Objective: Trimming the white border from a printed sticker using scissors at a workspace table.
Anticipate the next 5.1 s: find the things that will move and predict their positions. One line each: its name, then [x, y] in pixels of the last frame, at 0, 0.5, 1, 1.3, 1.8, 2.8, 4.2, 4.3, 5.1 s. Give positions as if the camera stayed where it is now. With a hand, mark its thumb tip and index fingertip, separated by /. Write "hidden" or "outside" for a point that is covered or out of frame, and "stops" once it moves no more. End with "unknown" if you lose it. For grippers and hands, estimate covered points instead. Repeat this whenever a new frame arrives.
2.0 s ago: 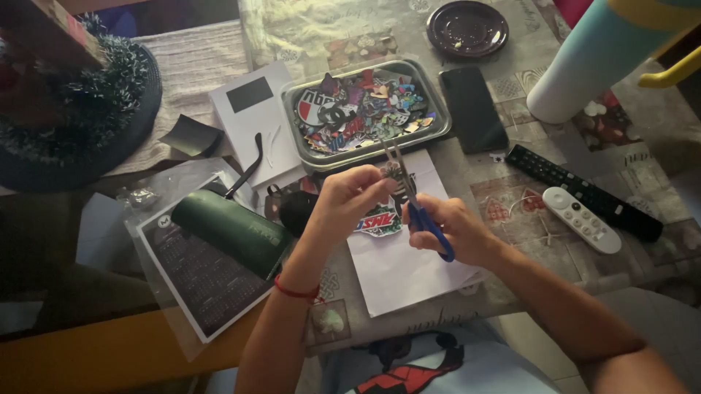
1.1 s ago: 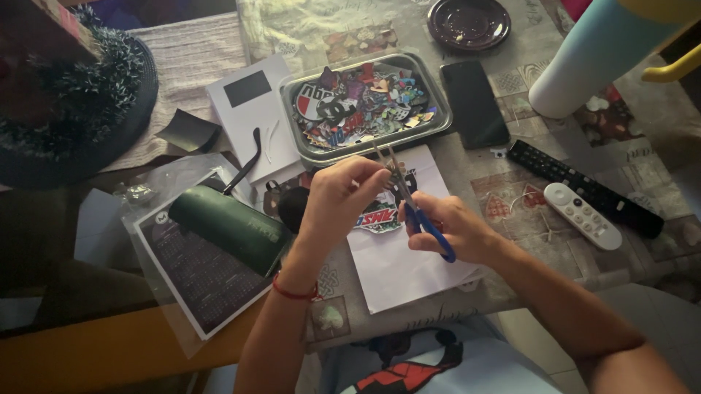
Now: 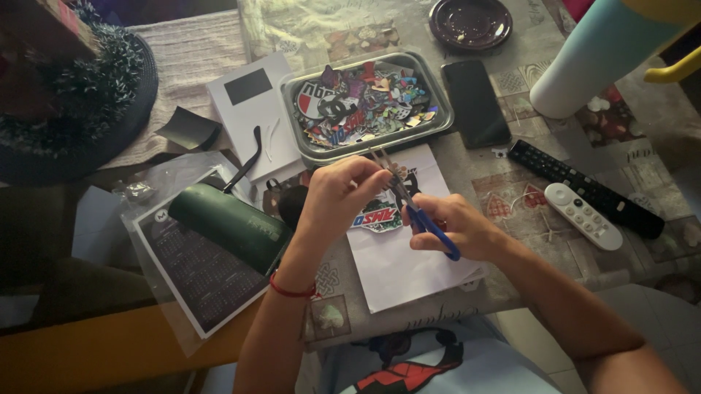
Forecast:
blue-handled scissors: [411, 204] [417, 201] [420, 200] [422, 200] [422, 202] [426, 198] [453, 167] [456, 166] [467, 169]
small printed sticker: [395, 180] [402, 179] [407, 184] [414, 185] [416, 187] [422, 180] [410, 190] [409, 189] [425, 204]
left hand: [387, 173]/[385, 176] [399, 182]/[399, 186] [398, 178]/[400, 196] [407, 184]/[409, 202] [407, 187]/[406, 206] [419, 186]/[418, 209] [407, 191]/[402, 193] [402, 188]/[400, 188] [416, 213]/[416, 207]
right hand: [404, 244]/[413, 231] [412, 241]/[405, 221] [420, 242]/[408, 228] [427, 241]/[411, 225] [429, 243]/[405, 224] [422, 236]/[412, 222] [418, 201]/[424, 182] [424, 198]/[428, 179] [430, 194]/[439, 172]

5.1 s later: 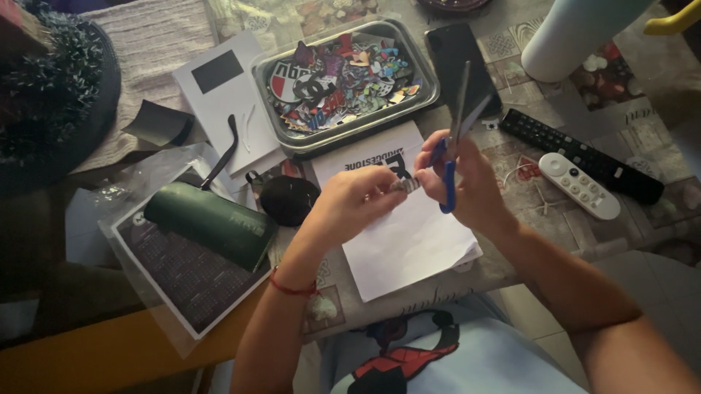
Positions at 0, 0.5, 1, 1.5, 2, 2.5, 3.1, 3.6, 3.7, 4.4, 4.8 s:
blue-handled scissors: [451, 144] [435, 149] [397, 184] [396, 187] [397, 188] [397, 188] [396, 189] [398, 187] [398, 187] [400, 182] [403, 182]
small printed sticker: [409, 185] [392, 165] [381, 155] [381, 159] [382, 161] [383, 162] [383, 161] [387, 166] [387, 165] [386, 158] [385, 154]
left hand: [399, 196]/[400, 189] [385, 165]/[383, 175] [369, 152]/[372, 162] [375, 157]/[372, 167] [376, 156]/[371, 168] [376, 157]/[372, 166] [376, 155]/[369, 166] [378, 156]/[377, 168] [379, 156]/[377, 168] [376, 157]/[379, 167] [387, 167]/[385, 179]
right hand: [414, 174]/[422, 149] [398, 190]/[404, 165] [387, 225]/[388, 208] [392, 232]/[390, 212] [394, 230]/[385, 209] [393, 232]/[390, 211] [390, 232]/[390, 218] [394, 230]/[382, 204] [394, 229]/[383, 204] [392, 223]/[389, 205] [397, 225]/[392, 206]

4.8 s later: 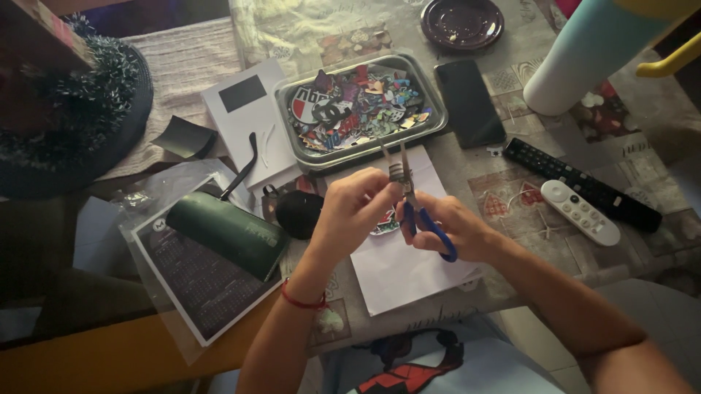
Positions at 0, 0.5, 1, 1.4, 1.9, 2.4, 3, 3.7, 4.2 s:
small printed sticker: [398, 174] [396, 184] [401, 191] [403, 193] [409, 188] [412, 183] [410, 183] [404, 180] [396, 180]
left hand: [399, 186]/[397, 197] [390, 176]/[392, 188] [395, 181]/[391, 185] [397, 181]/[391, 190] [399, 186]/[397, 195] [401, 186]/[401, 198] [400, 186]/[400, 192] [393, 182]/[396, 185] [386, 176]/[388, 176]
right hand: [407, 241]/[401, 223] [407, 245]/[402, 228] [411, 248]/[391, 218] [408, 247]/[390, 213] [417, 245]/[393, 215] [414, 238]/[401, 223] [412, 241]/[398, 220] [408, 235]/[408, 223] [403, 238]/[409, 228]

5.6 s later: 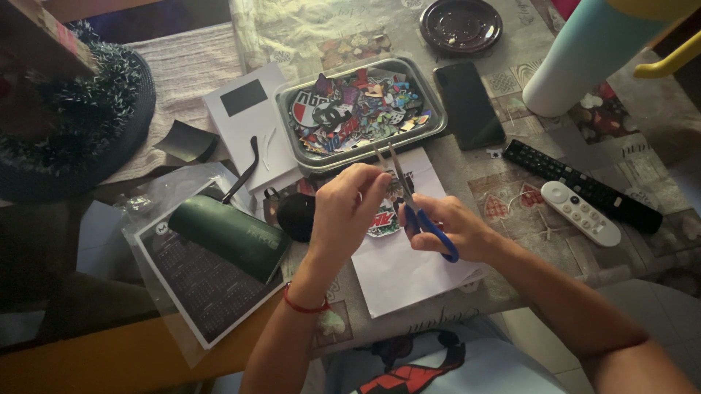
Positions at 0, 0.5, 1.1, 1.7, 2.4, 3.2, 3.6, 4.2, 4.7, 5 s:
left hand: [386, 177]/[386, 179] [385, 177]/[383, 181] [393, 180]/[392, 183] [391, 181]/[392, 186] [391, 179]/[395, 180] [389, 179]/[392, 179] [387, 179]/[389, 179] [391, 184]/[392, 185] [386, 186]/[386, 190] [385, 188]/[383, 193]

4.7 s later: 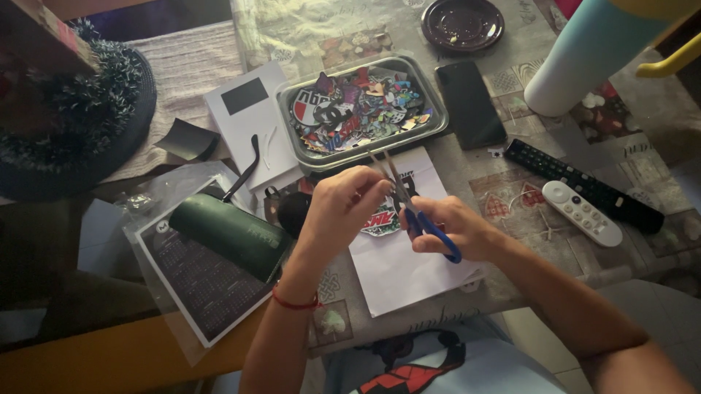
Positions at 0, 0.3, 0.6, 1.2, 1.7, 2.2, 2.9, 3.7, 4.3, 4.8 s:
blue-handled scissors: [410, 206] [408, 206] [409, 208] [407, 208] [410, 208] [419, 191] [425, 185] [463, 161] [442, 171] [412, 200]
small printed sticker: [391, 187] [390, 187] [387, 188] [383, 189] [378, 186] [370, 180] [389, 182] [416, 181] [405, 177] [395, 169]
left hand: [386, 184]/[386, 188] [385, 186]/[383, 191] [383, 187]/[383, 191] [381, 186]/[381, 191] [376, 187]/[375, 189] [370, 179]/[375, 173] [390, 177]/[391, 168] [407, 189]/[405, 185] [399, 182]/[404, 187] [391, 175]/[398, 181]
right hand: [406, 245]/[408, 233] [405, 245]/[411, 235] [407, 248]/[412, 237] [407, 251]/[412, 240] [411, 248]/[412, 234] [411, 225]/[417, 224] [412, 217]/[408, 211] [425, 187]/[437, 164] [413, 211]/[417, 187] [399, 239]/[404, 223]

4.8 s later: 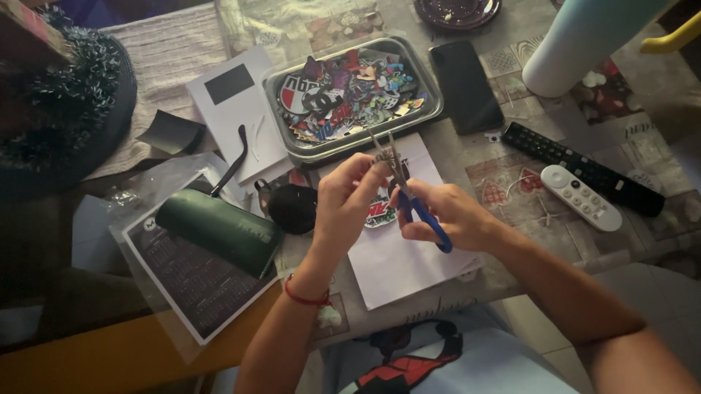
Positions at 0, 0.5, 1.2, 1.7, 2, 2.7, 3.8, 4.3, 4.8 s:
left hand: [382, 166]/[390, 171] [390, 172]/[395, 176] [389, 170]/[397, 177] [390, 171]/[398, 178] [391, 171]/[398, 179] [391, 171]/[399, 177] [385, 173]/[389, 184] [377, 169]/[383, 181] [381, 176]/[382, 190]

